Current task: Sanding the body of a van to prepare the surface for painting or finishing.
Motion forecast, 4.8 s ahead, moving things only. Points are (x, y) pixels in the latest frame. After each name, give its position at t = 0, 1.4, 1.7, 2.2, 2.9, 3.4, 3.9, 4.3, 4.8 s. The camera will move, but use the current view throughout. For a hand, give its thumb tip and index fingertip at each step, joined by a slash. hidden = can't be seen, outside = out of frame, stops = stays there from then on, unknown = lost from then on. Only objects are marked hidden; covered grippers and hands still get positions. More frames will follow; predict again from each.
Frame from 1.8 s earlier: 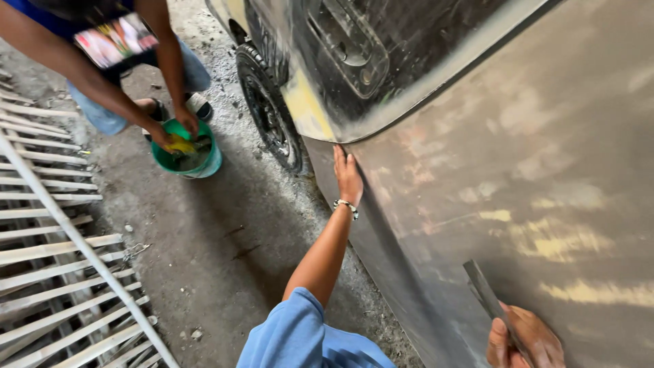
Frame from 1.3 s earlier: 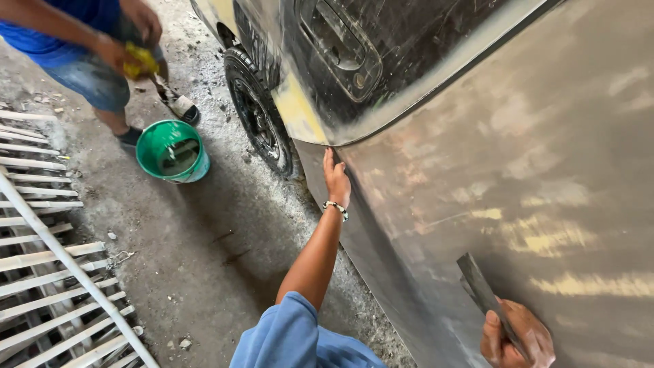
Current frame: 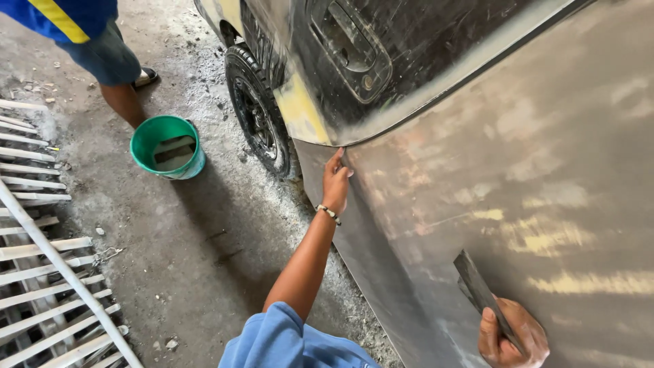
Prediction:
flat metal putty scraper: (480, 287) (425, 312) (447, 341) outside outside (354, 367) (366, 361) (352, 357) (361, 360)
flat metal putty scraper: (471, 292) (370, 301) (422, 360) outside outside outside outside (253, 332) outside
left hand: (348, 171)/(341, 148) (367, 244)/(404, 216) (434, 337)/(465, 295) outside/(471, 365) outside outside/(354, 367) outside/(318, 347) (256, 290)/(263, 295) outside/(292, 355)
right hand: (492, 304)/(499, 296) (442, 316)/(437, 308) (473, 338)/(454, 320) outside outside/(427, 360) (379, 364)/(364, 346) (391, 366)/(383, 345) (375, 364)/(376, 352) (382, 367)/(384, 359)

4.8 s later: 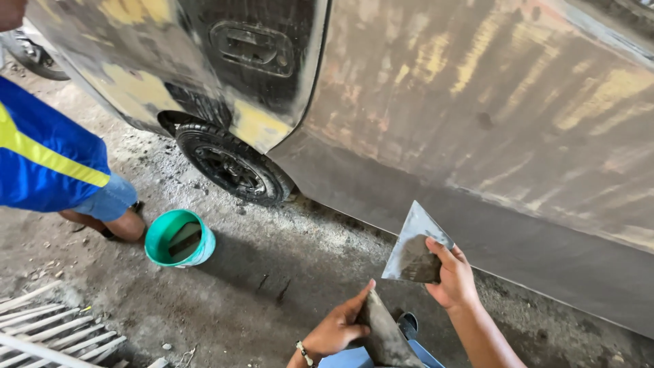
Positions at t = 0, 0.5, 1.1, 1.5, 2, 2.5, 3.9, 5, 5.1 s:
flat metal putty scraper: (417, 248) (419, 242) (398, 247) (395, 269) (408, 218) (387, 213) (346, 199) (398, 301) (404, 302)
flat metal putty scraper: (384, 333) (340, 267) (347, 236) (345, 215) (390, 207) (354, 219) (331, 180) (397, 291) (401, 297)
left hand: (366, 329)/(370, 282) (328, 259)/(321, 240) (333, 232)/(328, 223) (331, 214)/(327, 206) (388, 228)/(386, 208) (327, 220)/(324, 211) (317, 186)/(326, 177) (394, 276)/(402, 261) (401, 259)/(405, 227)
right hand: (433, 242)/(431, 237) (435, 241)/(434, 233) (408, 261)/(407, 244) (407, 271)/(403, 266) (416, 214)/(414, 210) (403, 221)/(396, 210) (349, 212)/(364, 186) (396, 310)/(411, 298) (412, 317)/(426, 307)

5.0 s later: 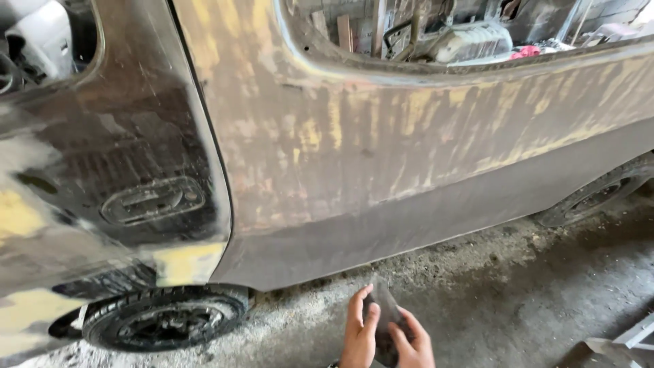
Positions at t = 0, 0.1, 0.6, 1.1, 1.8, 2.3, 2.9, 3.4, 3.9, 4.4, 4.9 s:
flat metal putty scraper: (386, 319) (390, 315) (363, 280) (348, 268) (434, 315) (525, 338) (605, 318) (637, 300) outside outside outside
flat metal putty scraper: (380, 312) (386, 313) (359, 279) (345, 267) (433, 311) (526, 335) (605, 315) (636, 297) outside outside outside
left hand: (372, 304)/(368, 288) (367, 288)/(352, 263) (293, 100)/(272, 59) unknown
right hand: (390, 327)/(392, 308) (403, 321)/(405, 305) (385, 292)/(389, 278) (366, 284)/(370, 269) (439, 314)/(441, 302) (531, 346)/(542, 331) (585, 321)/(600, 311) unknown

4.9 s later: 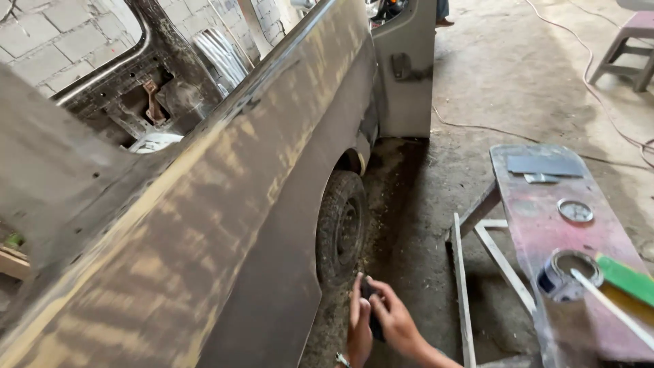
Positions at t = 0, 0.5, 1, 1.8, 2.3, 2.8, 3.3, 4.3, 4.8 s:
flat metal putty scraper: (370, 302) (376, 244) (367, 220) (366, 225) (361, 226) (363, 231) hidden hidden hidden
flat metal putty scraper: (367, 300) (374, 242) (364, 220) (363, 225) (358, 226) (360, 231) hidden hidden hidden
left hand: (360, 292)/(360, 274) (366, 229)/(364, 228) (310, 194)/(306, 168) (290, 201)/(290, 176) (290, 191)/(290, 174) (318, 192)/(312, 199) (379, 216)/(365, 206) (376, 267)/(367, 260) (345, 309)/(324, 297)
right hand: (369, 309)/(363, 293) (391, 247)/(381, 239) (376, 219)/(373, 214) (374, 222)/(372, 220) (369, 222)/(366, 220) (372, 226)/(368, 223) (383, 222)/(371, 226) (348, 276)/(349, 244) (329, 343)/(324, 309)

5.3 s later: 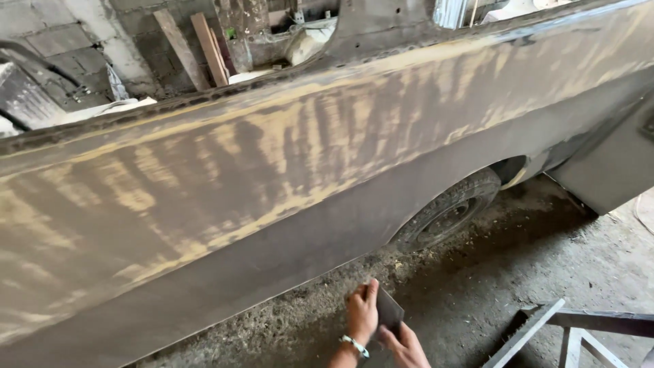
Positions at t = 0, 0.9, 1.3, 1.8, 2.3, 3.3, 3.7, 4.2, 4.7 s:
flat metal putty scraper: (387, 312) (369, 348) outside outside outside outside outside outside outside
flat metal putty scraper: (385, 310) (368, 352) outside outside outside outside outside outside outside
left hand: (375, 281)/(374, 291) (418, 330)/(390, 297) outside/(439, 356) outside outside outside outside outside outside
right hand: (382, 328)/(385, 310) (412, 334)/(392, 331) outside/(410, 348) outside outside outside outside outside outside

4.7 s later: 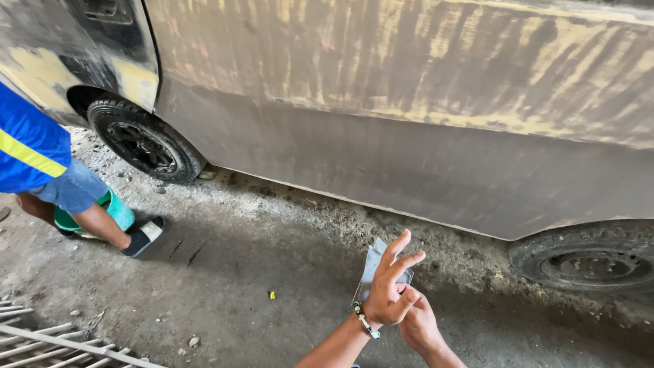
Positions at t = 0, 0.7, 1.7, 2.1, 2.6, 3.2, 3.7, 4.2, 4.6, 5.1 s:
flat metal putty scraper: (375, 266) (378, 265) (426, 235) (422, 238) (409, 243) (420, 240) (418, 235) (429, 230) (437, 221) (414, 233)
flat metal putty scraper: (378, 262) (380, 261) (435, 229) (428, 233) (416, 237) (429, 234) (426, 229) (436, 225) (445, 218) (424, 227)
left hand: (414, 289)/(419, 253) (426, 287)/(427, 254) (471, 310)/(462, 259) (473, 316)/(480, 278) (458, 288)/(469, 273) (456, 282)/(459, 261) (471, 298)/(451, 242) (468, 300)/(464, 250) (461, 295)/(441, 240) (444, 285)/(422, 225)
right hand: (394, 296)/(389, 291) (398, 290)/(392, 284) (440, 251)/(436, 237) (431, 247)/(426, 248) (436, 259)/(426, 256) (437, 263)/(427, 255) (446, 260)/(440, 245) (434, 251)/(435, 240) (438, 253)/(438, 237) (423, 266)/(423, 242)

